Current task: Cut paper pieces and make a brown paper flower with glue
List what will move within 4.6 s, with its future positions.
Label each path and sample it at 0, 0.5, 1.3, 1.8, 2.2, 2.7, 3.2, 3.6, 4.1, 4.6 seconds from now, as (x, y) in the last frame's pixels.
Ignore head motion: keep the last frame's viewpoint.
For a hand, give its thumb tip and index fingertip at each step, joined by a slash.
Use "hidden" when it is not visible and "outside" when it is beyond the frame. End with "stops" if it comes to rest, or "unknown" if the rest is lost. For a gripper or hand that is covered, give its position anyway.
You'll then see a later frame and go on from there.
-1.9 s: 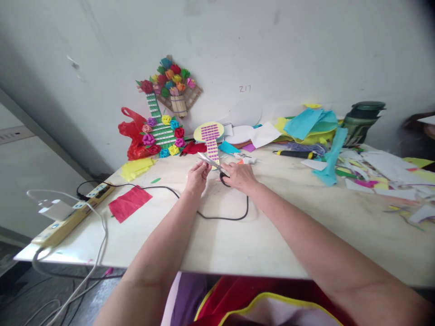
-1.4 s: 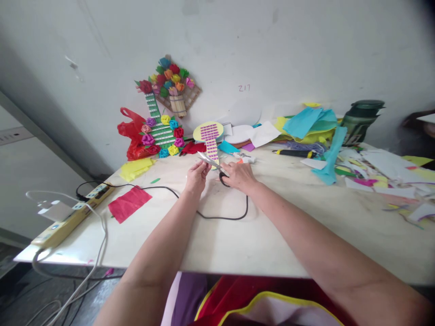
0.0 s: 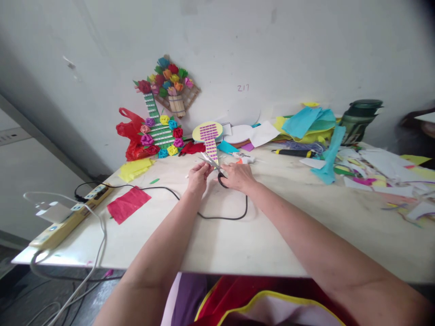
black-handled scissors: (217, 168) (217, 168) (217, 168) (217, 168) (217, 168) (217, 167) (217, 168) (221, 167) (221, 167) (226, 161)
right hand: (217, 176)/(221, 168) (217, 177)/(221, 170) (216, 177)/(221, 169) (216, 176)/(221, 170) (215, 176)/(222, 171) (216, 175)/(221, 170) (217, 176)/(221, 169) (220, 172)/(222, 172) (220, 173)/(222, 173) (218, 167)/(219, 162)

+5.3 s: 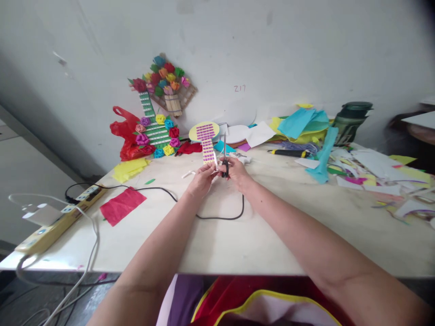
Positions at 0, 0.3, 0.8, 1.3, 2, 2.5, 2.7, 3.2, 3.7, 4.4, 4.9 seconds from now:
black-handled scissors: (225, 160) (221, 163) (225, 161) (226, 160) (225, 162) (223, 163) (222, 168) (216, 176) (216, 176) (213, 174) (213, 173)
small white paper strip: (215, 162) (216, 164) (214, 168) (216, 170) (218, 170) (210, 167) (200, 162) stops
left hand: (215, 167)/(217, 165) (213, 165)/(214, 168) (211, 164)/(214, 165) (215, 167)/(216, 170) (218, 165)/(213, 174) (209, 162)/(210, 167) (201, 159)/(203, 163) (198, 159)/(198, 163) (197, 160)/(197, 162) (193, 160)/(196, 161) (193, 160)/(196, 160)
right hand: (216, 165)/(220, 160) (213, 170)/(217, 162) (216, 165)/(220, 161) (217, 165)/(221, 160) (217, 169)/(221, 164) (215, 169)/(218, 165) (215, 171)/(218, 172) (212, 179)/(218, 183) (212, 182)/(214, 183) (212, 184)/(216, 179) (214, 182)/(217, 178)

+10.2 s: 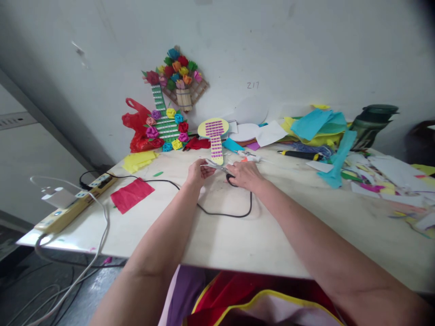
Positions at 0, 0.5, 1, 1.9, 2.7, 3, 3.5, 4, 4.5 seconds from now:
black-handled scissors: (224, 169) (224, 169) (223, 170) (229, 169) (233, 160) stops
small white paper strip: (209, 164) (207, 164) (206, 164) (219, 162) (222, 163) (221, 165) (221, 166) (219, 161) (221, 166)
left hand: (205, 161)/(208, 162) (205, 161)/(207, 162) (203, 160)/(206, 161) (211, 162)/(211, 161) (219, 163)/(217, 161) (218, 161)/(216, 163) (219, 160)/(218, 163) (223, 164)/(223, 161) (223, 163)/(221, 165)
right hand: (226, 179)/(228, 169) (226, 180)/(229, 170) (225, 179)/(229, 172) (225, 175)/(225, 173) (227, 164)/(227, 161) (224, 165)/(226, 159) (225, 163)/(228, 160) (225, 164)/(228, 159) (225, 164)/(228, 163)

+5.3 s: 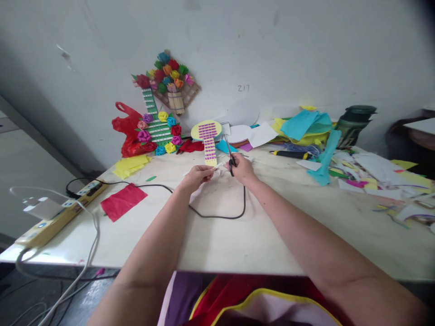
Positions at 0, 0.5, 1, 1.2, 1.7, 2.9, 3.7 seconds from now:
black-handled scissors: (231, 157) (227, 162) (224, 168) (222, 170) (222, 173) stops
small white paper strip: (217, 167) (214, 171) (209, 168) (207, 167) (205, 168) stops
left hand: (216, 170)/(216, 173) (216, 173)/(213, 175) (204, 162)/(209, 165) (201, 162)/(206, 164) stops
right hand: (225, 167)/(226, 156) (219, 171)/(221, 162) (220, 175)/(222, 170) (222, 180)/(224, 172) (224, 185)/(223, 174) stops

